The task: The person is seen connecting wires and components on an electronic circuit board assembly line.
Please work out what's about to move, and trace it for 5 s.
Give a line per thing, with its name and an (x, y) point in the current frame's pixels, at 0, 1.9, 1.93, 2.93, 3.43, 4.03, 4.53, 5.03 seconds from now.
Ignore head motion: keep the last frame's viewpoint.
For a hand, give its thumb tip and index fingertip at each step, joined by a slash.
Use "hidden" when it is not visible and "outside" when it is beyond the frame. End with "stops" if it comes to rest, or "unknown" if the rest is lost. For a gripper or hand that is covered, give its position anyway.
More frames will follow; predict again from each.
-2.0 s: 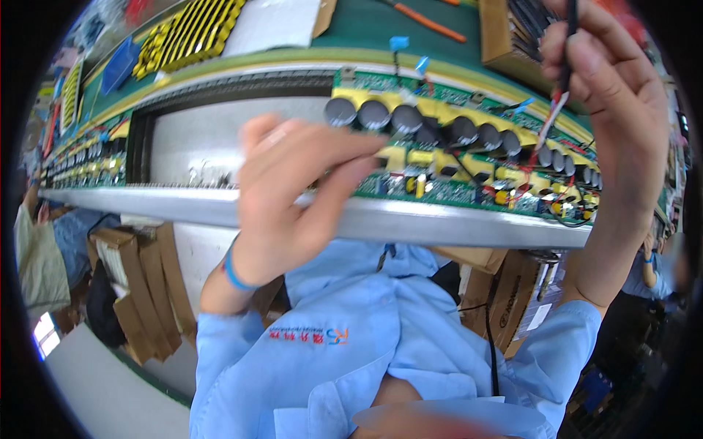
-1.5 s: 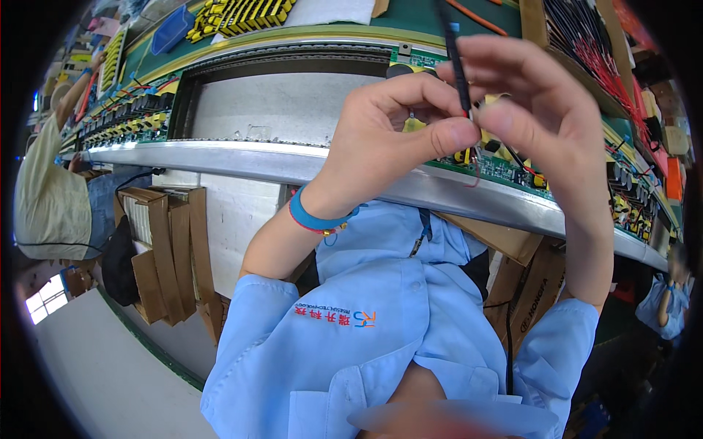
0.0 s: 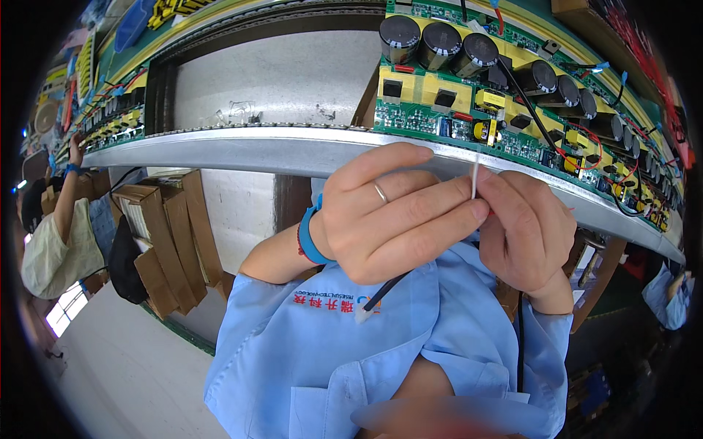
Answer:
black sleeved cable with white plug: (393, 285) (373, 280) (374, 281) (472, 207) (442, 270) (533, 188) (536, 200) (538, 208)
left hand: (450, 214)/(473, 196) (433, 181)/(440, 153) (434, 178)/(441, 151) (418, 224)/(438, 199) (427, 193)/(447, 191) (473, 185)/(498, 157) (479, 187)/(490, 157) (478, 193)/(488, 161)
right hand: (481, 192)/(479, 164) (475, 167)/(469, 154) (475, 165)/(471, 151) (490, 159)/(476, 140) (509, 152)/(502, 124) (544, 111)/(540, 89) (525, 96)/(518, 81) (526, 102)/(522, 85)

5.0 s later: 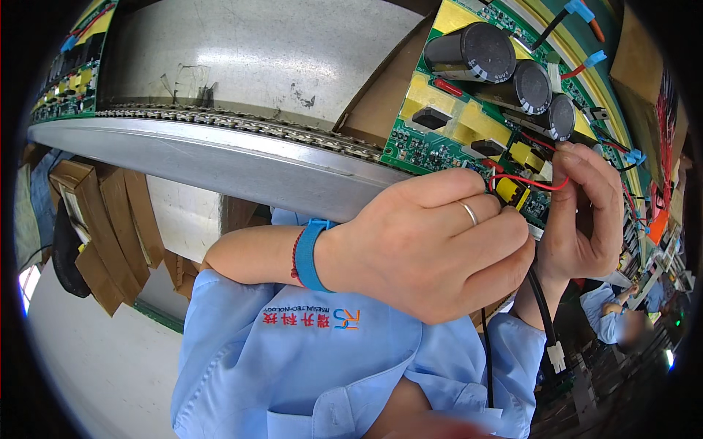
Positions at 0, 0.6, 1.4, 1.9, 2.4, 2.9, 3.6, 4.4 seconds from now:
black sleeved cable with white plug: (534, 280) (535, 285) (566, 190) (517, 141) (518, 129) (518, 129) hidden hidden
long green circuit board with capacitors: (544, 154) (544, 154) (544, 154) (544, 154) (533, 153) (574, 177) (621, 235) (647, 295)
long green circuit board with capacitors: (60, 86) (60, 86) (60, 86) (60, 86) (60, 86) (60, 86) (59, 104) (84, 66)
left hand: (483, 258)/(509, 235) (475, 261)/(505, 237) (506, 215)/(540, 184) (443, 156)/(478, 154) (354, 107)/(381, 96) (415, 137)/(458, 127) (51, 126)/(46, 120) (70, 109)/(67, 99)
right hand: (557, 163)/(566, 153) (557, 163)/(568, 153) (593, 193)/(613, 178) (584, 181)/(577, 136) (398, 234)/(381, 194) (440, 205)/(443, 167) (576, 241)/(585, 208) (658, 196)/(664, 173)

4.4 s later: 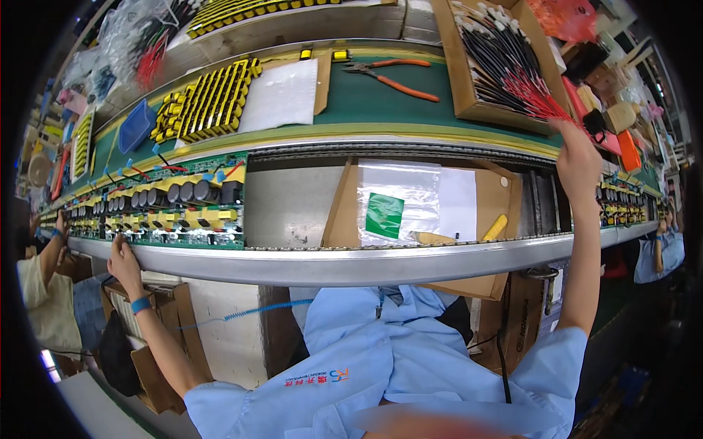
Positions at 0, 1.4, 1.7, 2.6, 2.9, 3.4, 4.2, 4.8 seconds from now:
black sleeved cable with white plug: hidden hidden (546, 142) (526, 185) (521, 183) (508, 207) (432, 344) (410, 331)
long green circuit board with capacitors: (137, 211) (360, 200) stops
left hand: (124, 241)/(121, 233) (254, 69)/(259, 56) (259, 60)/(266, 42) (449, 241)/(478, 205) (454, 238)/(473, 204) (503, 249)/(486, 242) (447, 292)/(459, 283) (438, 277)/(442, 262)

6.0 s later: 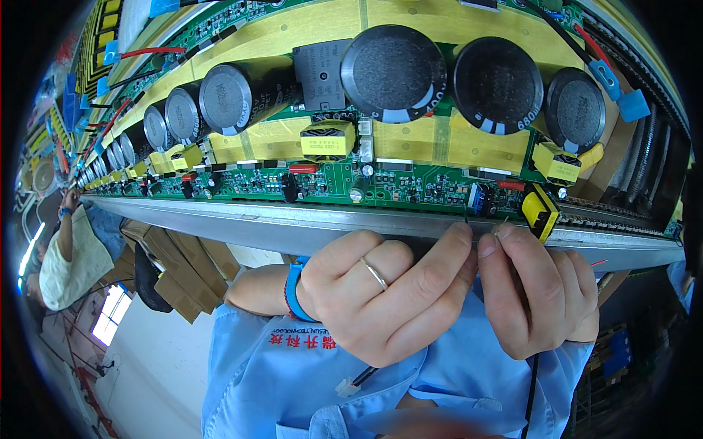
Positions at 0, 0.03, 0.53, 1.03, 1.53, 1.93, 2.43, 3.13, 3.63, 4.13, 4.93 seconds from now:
black sleeved cable with white plug: (368, 373) (368, 373) (382, 378) (468, 269) (477, 267) (443, 181) (351, 33) (379, 117) (348, 111) (356, 134) (379, 133)
left hand: (445, 263)/(457, 243) (445, 263)/(457, 244) (450, 266)/(460, 231) (457, 318)/(470, 288) (431, 333)/(453, 295) (419, 241)/(456, 230) (405, 217)/(456, 191) (384, 180)/(450, 147) (426, 228)/(480, 201) (452, 192)/(487, 191) (458, 190)/(492, 186)
right hand: (493, 248)/(490, 238) (492, 248)/(489, 239) (496, 235)/(499, 230) (510, 227)/(513, 214) (541, 218)/(530, 207) (530, 215)/(521, 197) (536, 208)/(534, 199) (583, 237)/(586, 223) (581, 221)/(574, 210) (555, 224)/(564, 213) (561, 219)/(571, 212)

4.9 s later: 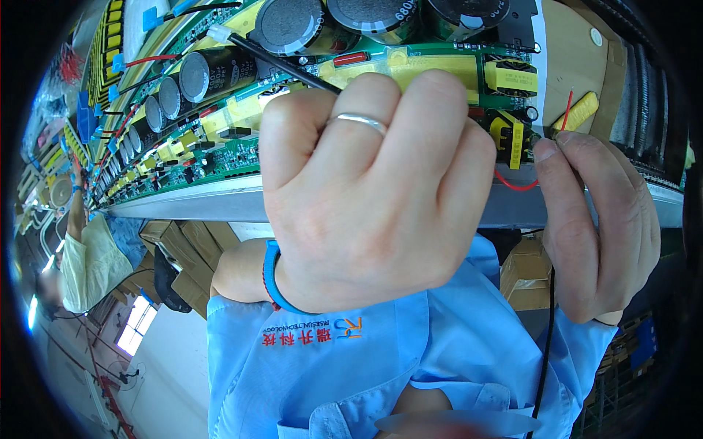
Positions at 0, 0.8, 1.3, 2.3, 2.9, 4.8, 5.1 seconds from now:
black sleeved cable with white plug: (313, 81) (375, 69) (396, 67) (375, 78) (517, 64) stops
left hand: (428, 142)/(453, 124) (458, 173)/(464, 129) (447, 171)/(460, 128) (407, 212)/(440, 150) (206, 199)/(187, 180) (346, 160)/(354, 144) (432, 145)/(463, 136)
right hand: (552, 162)/(553, 140) (590, 134)/(581, 102) (575, 90)/(588, 49) (567, 84)/(555, 36) unknown

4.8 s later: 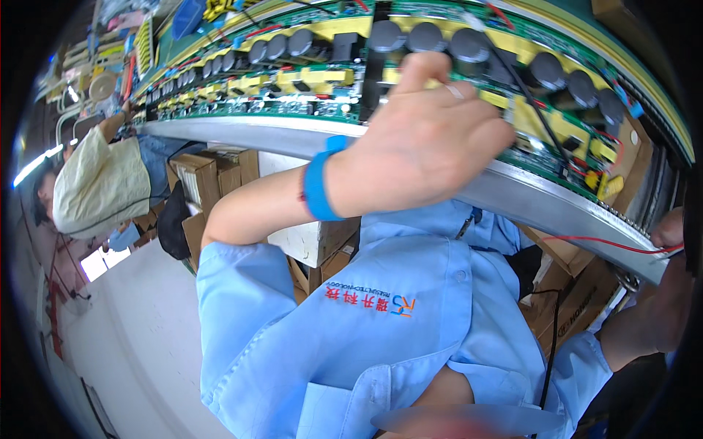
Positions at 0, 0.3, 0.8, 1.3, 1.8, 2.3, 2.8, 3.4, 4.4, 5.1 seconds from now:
black sleeved cable with white plug: (676, 248) (663, 143) (617, 131) (375, 250) (512, 205) (509, 197) (510, 202) (509, 217) (572, 219) (577, 217)
left hand: (471, 149)/(496, 137) (531, 161)/(556, 156) (547, 199)/(558, 182) (456, 189)/(458, 185) (479, 202)/(496, 184) (484, 194)/(496, 171) (481, 206)/(508, 191) (459, 227)/(486, 224) (533, 199)/(550, 181) (525, 202)/(539, 173)

